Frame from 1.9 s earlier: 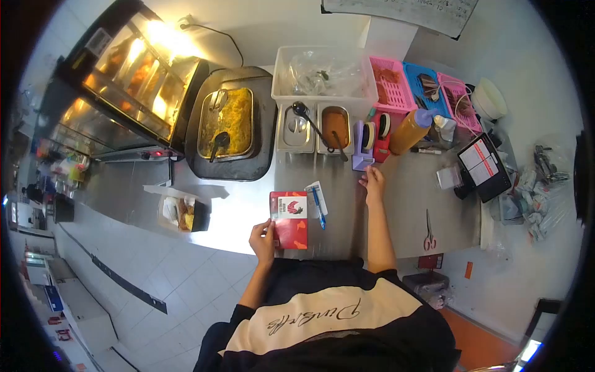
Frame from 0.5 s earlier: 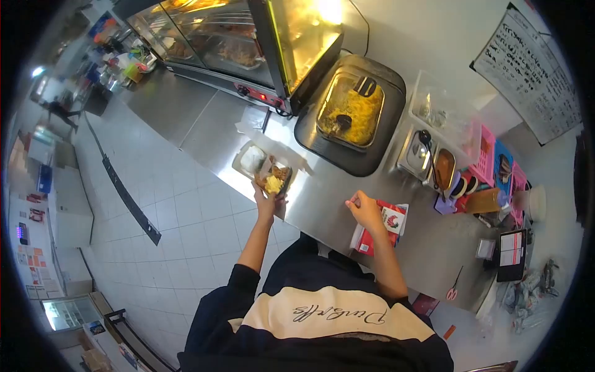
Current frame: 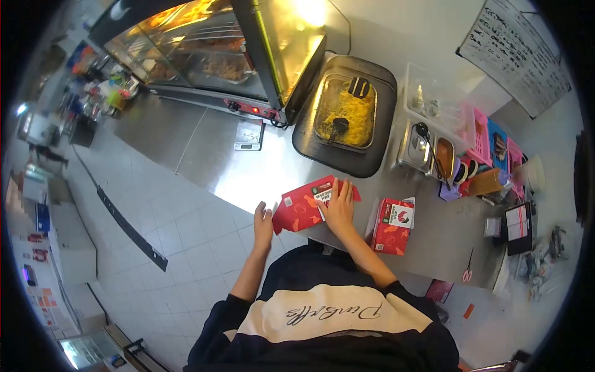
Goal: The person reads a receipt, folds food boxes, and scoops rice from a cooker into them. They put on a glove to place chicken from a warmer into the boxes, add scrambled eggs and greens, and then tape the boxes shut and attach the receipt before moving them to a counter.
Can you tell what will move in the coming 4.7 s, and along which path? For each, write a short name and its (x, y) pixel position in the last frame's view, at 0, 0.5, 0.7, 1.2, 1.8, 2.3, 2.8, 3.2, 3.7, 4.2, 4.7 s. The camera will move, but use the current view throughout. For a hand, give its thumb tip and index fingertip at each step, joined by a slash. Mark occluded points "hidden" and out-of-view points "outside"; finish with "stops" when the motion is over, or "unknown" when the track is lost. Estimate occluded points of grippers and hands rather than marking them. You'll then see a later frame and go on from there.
red takeaway food box: (310, 204) (321, 207) (325, 205) (329, 202) (327, 205) (330, 202) (333, 205) (338, 201) (361, 212) (358, 212) (355, 212)
left hand: (274, 211)/(264, 202) (293, 209)/(292, 213) (289, 210)/(290, 206) (299, 197)/(297, 185) (298, 199)/(297, 191) (310, 192)/(309, 180) (312, 184)/(311, 183) (318, 190)/(311, 181) (345, 212)/(341, 202) (343, 213)/(339, 204) (340, 210)/(335, 212)
right hand: (319, 201)/(338, 179) (341, 214)/(348, 213) (349, 212)/(354, 208) (343, 213)/(356, 207) (346, 214)/(357, 207) (349, 195)/(353, 190) (345, 188)/(349, 187) (441, 198)/(451, 200) (463, 195)/(459, 194) (443, 199)/(441, 201) (332, 199)/(338, 195)

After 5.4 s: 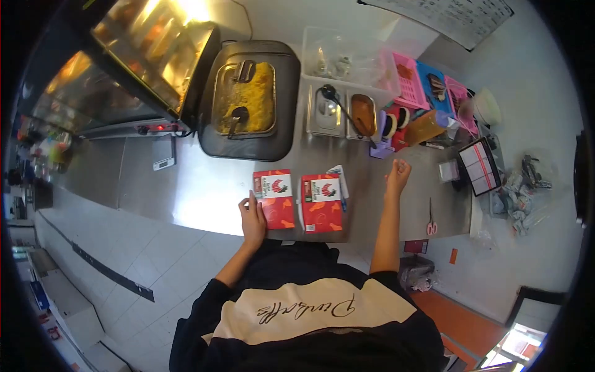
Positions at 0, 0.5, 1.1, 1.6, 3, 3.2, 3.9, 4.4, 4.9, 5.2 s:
red takeaway food box: (322, 203) (322, 201) (324, 201) (324, 200) (335, 202) (336, 201) (338, 202) (338, 202) (337, 201) (331, 203)
white paper receipt: (339, 180) (339, 180) (339, 180) (339, 180) (328, 196) (329, 195) (332, 195) (335, 195) (332, 196) (330, 197)
left hand: (261, 204)/(253, 193) (316, 219)/(301, 196) (308, 214)/(298, 198) (306, 211)/(299, 203) (332, 216)/(331, 198) (330, 214)/(331, 200) (330, 212)/(330, 201) (331, 211)/(328, 168) (324, 216)/(328, 196) (320, 217)/(326, 198)
right hand: (395, 158)/(396, 160) (396, 147)/(392, 147) (348, 183)/(345, 184) (309, 205)/(315, 194) (400, 150)/(404, 150) (393, 144)/(387, 147) (332, 178)/(334, 169) (393, 145)/(389, 145) (363, 184)/(361, 188) (331, 211)/(339, 214)

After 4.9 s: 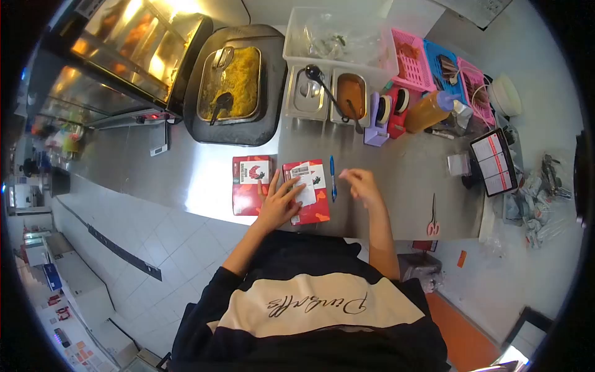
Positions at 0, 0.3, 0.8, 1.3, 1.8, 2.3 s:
red takeaway food box: (307, 192) (300, 193) (287, 194) (304, 205) (314, 357) hidden
red takeaway food box: (252, 185) (252, 185) (252, 186) (296, 210) (310, 353) hidden
white paper receipt: (303, 185) (300, 186) (293, 188) (305, 195) (317, 359) hidden
left hand: (299, 206)/(304, 185) (294, 206)/(301, 186) (237, 182)/(241, 176) (290, 188)/(295, 178) (369, 364)/(385, 361) outside
right hand: (344, 174)/(343, 177) (310, 201)/(320, 204) (286, 206)/(317, 180) (293, 263)/(316, 256) outside/(319, 371) outside

